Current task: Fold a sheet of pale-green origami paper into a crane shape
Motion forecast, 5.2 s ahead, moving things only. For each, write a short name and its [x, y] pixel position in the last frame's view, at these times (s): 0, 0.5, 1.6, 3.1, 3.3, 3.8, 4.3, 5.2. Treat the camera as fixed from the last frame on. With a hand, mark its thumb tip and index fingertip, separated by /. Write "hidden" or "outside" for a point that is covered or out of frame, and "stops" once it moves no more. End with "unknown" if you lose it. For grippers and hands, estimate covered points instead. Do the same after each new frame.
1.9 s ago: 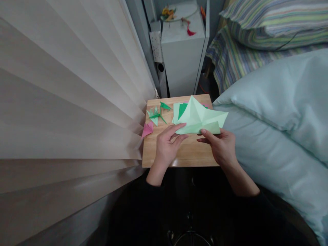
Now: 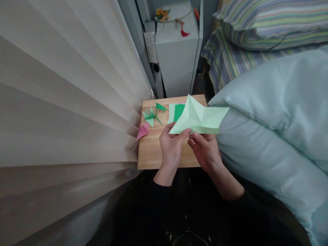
creased pale-green origami paper: [199, 119] [206, 121] [217, 121] [221, 122] [226, 123] [228, 124] [226, 126] [228, 127]
left hand: [192, 128]/[179, 123] [194, 129]/[190, 131] [190, 128]/[184, 134] [193, 131]/[186, 125] [193, 131]/[186, 126] [187, 128]/[183, 123] [194, 131]/[191, 130] [190, 130]/[187, 130]
right hand: [193, 132]/[196, 128] [195, 130]/[198, 129] [197, 131]/[200, 130] [196, 132]/[199, 132] [197, 131]/[200, 133] [199, 129]/[204, 129] [198, 130]/[201, 132] [199, 129]/[202, 133]

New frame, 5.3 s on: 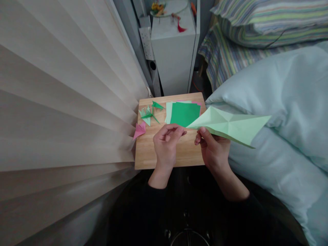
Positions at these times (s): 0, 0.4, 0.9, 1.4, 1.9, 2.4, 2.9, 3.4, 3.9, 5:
creased pale-green origami paper: [228, 125] [228, 125] [228, 126] [225, 127] [221, 127] [221, 128] [214, 125] [228, 126] [230, 126] [238, 134]
left hand: [183, 128]/[181, 129] [188, 130]/[185, 130] [191, 132]/[186, 131] [192, 132]/[188, 131] [194, 133]/[191, 134] [195, 134]/[193, 131] [194, 132]/[189, 133] [196, 133]/[191, 133] stops
right hand: [198, 127]/[201, 131] [198, 128]/[202, 130] [198, 128]/[200, 132] [197, 130]/[198, 135] [196, 130]/[197, 135] [196, 130]/[197, 135] [192, 133]/[190, 133] [197, 130]/[198, 141] [197, 131]/[196, 135] [198, 130]/[199, 135]

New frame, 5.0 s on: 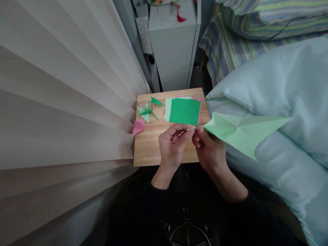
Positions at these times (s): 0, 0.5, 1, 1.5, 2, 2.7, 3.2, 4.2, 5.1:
creased pale-green origami paper: [239, 131] [242, 131] [241, 129] [235, 128] [234, 127] [232, 127] [230, 126] [211, 115] [208, 116]
left hand: [196, 131]/[190, 130] [191, 129]/[188, 129] [195, 129]/[191, 130] [196, 130]/[191, 132] [187, 128]/[185, 129] [192, 129]/[189, 129] [190, 129]/[187, 130] [194, 131]/[192, 123] [190, 129]/[189, 122]

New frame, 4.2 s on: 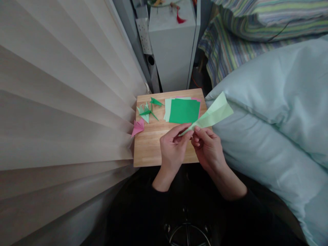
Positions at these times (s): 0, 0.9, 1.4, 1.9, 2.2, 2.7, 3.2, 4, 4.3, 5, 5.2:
creased pale-green origami paper: [211, 115] [207, 116] [208, 120] [209, 119] [209, 120] [209, 120] [209, 121] [207, 118] [207, 119] [205, 122] [204, 120]
left hand: [194, 131]/[192, 124] [190, 130]/[189, 123] [192, 131]/[191, 124] [191, 131]/[192, 125] [191, 132]/[193, 125] [192, 133]/[193, 125] [194, 132]/[190, 124] [191, 132]/[191, 131] [191, 132]/[190, 125] [193, 132]/[190, 128] [192, 131]/[189, 130]
right hand: [195, 127]/[198, 137] [195, 126]/[199, 127] [191, 128]/[197, 139] [191, 128]/[196, 137] [191, 128]/[196, 136] [192, 128]/[195, 136] [193, 127]/[197, 135] [191, 129]/[195, 132] stops

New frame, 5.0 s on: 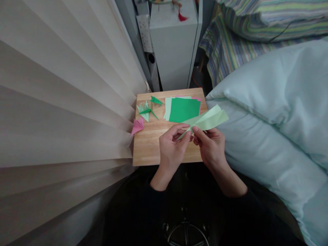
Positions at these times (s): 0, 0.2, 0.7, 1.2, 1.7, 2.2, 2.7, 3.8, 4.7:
creased pale-green origami paper: [207, 121] [205, 119] [217, 118] [206, 112] [208, 113] [216, 115] [217, 115] [212, 116] [188, 130]
left hand: [194, 131]/[191, 127] [193, 130]/[189, 129] [191, 128]/[188, 128] [194, 131]/[195, 133] [195, 132]/[194, 132] [193, 134]/[195, 125] [193, 134]/[196, 127] [192, 134]/[194, 125] [182, 131]/[181, 123]
right hand: [192, 128]/[196, 132] [190, 128]/[194, 132] [191, 129]/[195, 133] [192, 127]/[196, 139] [192, 128]/[199, 139] [194, 127]/[199, 137] [194, 127]/[197, 135] [193, 127]/[198, 140] [189, 130]/[195, 123]

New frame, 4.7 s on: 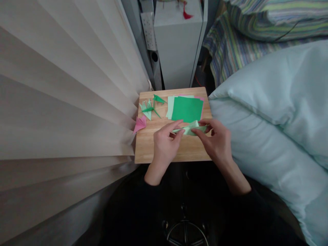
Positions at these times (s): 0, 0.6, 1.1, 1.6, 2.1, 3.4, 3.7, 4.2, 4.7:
creased pale-green origami paper: [191, 128] [190, 139] [192, 138] [191, 145] [188, 148] [188, 154] [190, 154] [190, 152] [182, 155]
left hand: [185, 129]/[185, 122] [190, 135]/[186, 131] [191, 140]/[187, 133] [188, 134]/[181, 131] [188, 134]/[183, 135] [186, 133]/[181, 137] [185, 130]/[179, 134] [185, 130]/[180, 130] [180, 131]/[173, 131]
right hand: [192, 129]/[199, 122] [187, 135]/[190, 139] [188, 136]/[192, 140] [186, 136]/[191, 134] [185, 137]/[188, 142] [178, 146]/[181, 147] [179, 144]/[179, 145] [181, 141]/[183, 144] [186, 139]/[186, 141]

